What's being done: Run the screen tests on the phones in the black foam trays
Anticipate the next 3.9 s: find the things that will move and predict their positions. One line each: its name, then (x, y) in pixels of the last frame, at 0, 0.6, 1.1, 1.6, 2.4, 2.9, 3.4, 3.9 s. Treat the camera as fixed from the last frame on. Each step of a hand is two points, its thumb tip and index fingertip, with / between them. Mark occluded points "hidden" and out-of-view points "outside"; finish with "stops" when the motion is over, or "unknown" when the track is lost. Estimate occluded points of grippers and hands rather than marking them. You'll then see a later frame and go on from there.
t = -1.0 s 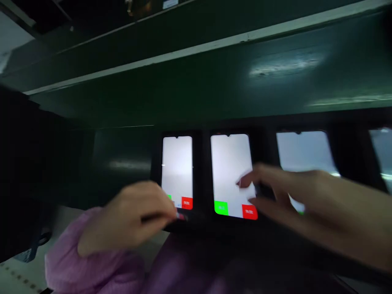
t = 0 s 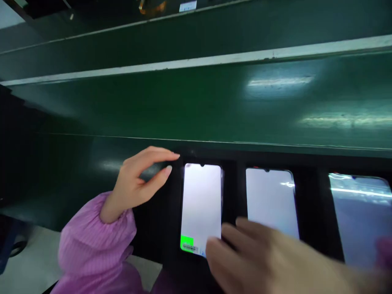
clear screen film with label: (202, 208) (199, 188) (199, 175) (199, 166) (204, 168) (204, 219) stops
left hand: (169, 166)/(178, 158) (155, 195)/(158, 164) (145, 181)/(155, 171) (155, 180)/(163, 168) (166, 189)/(169, 171) (171, 281)/(177, 271) (211, 287)/(221, 287) outside
right hand: (222, 240)/(218, 251) (231, 182)/(227, 189) unknown

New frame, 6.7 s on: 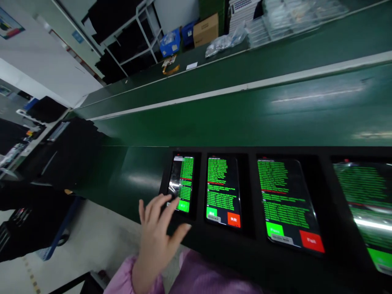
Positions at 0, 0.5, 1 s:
left hand: (180, 218)/(177, 199) (170, 226)/(172, 206) (205, 228)/(208, 206)

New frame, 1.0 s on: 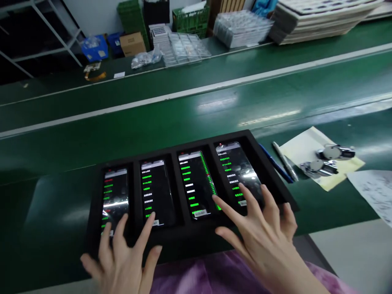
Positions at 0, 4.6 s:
left hand: (147, 237)/(146, 213) (142, 228)/(139, 202)
right hand: (217, 222)/(215, 196) (213, 211)/(201, 197)

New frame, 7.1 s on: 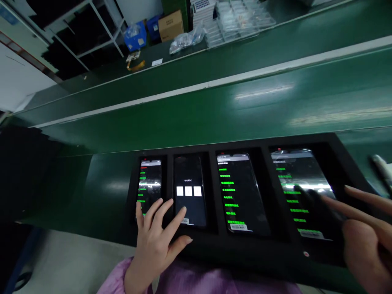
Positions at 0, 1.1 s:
left hand: (186, 230)/(186, 210) (163, 226)/(158, 203)
right hand: (342, 229)/(333, 199) (324, 251)/(308, 229)

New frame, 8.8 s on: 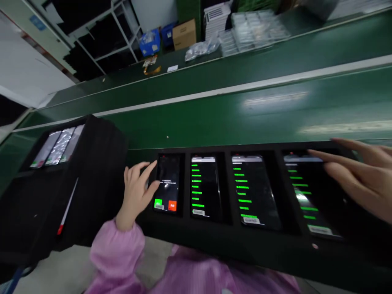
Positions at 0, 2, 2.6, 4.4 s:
black foam tray holding four phones: (228, 192) (228, 192) (228, 192) (225, 128)
left hand: (155, 184)/(155, 170) (163, 178)/(164, 168) (160, 179)/(160, 168) (166, 142)/(158, 135)
right hand: (322, 171)/(313, 156) (258, 185)/(250, 174) (245, 184)/(236, 173) (314, 132)/(318, 117)

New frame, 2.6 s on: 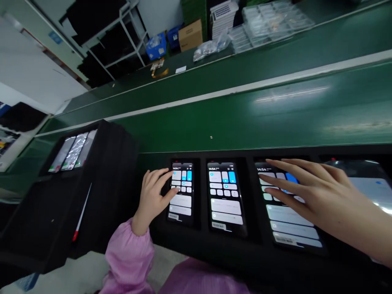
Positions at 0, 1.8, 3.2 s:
black foam tray holding four phones: (252, 203) (244, 128) (282, 100)
left hand: (174, 185)/(173, 173) (178, 146)/(169, 137) (270, 170)/(276, 168)
right hand: (276, 195)/(261, 180) (363, 132)/(364, 112) (385, 131)/(348, 133)

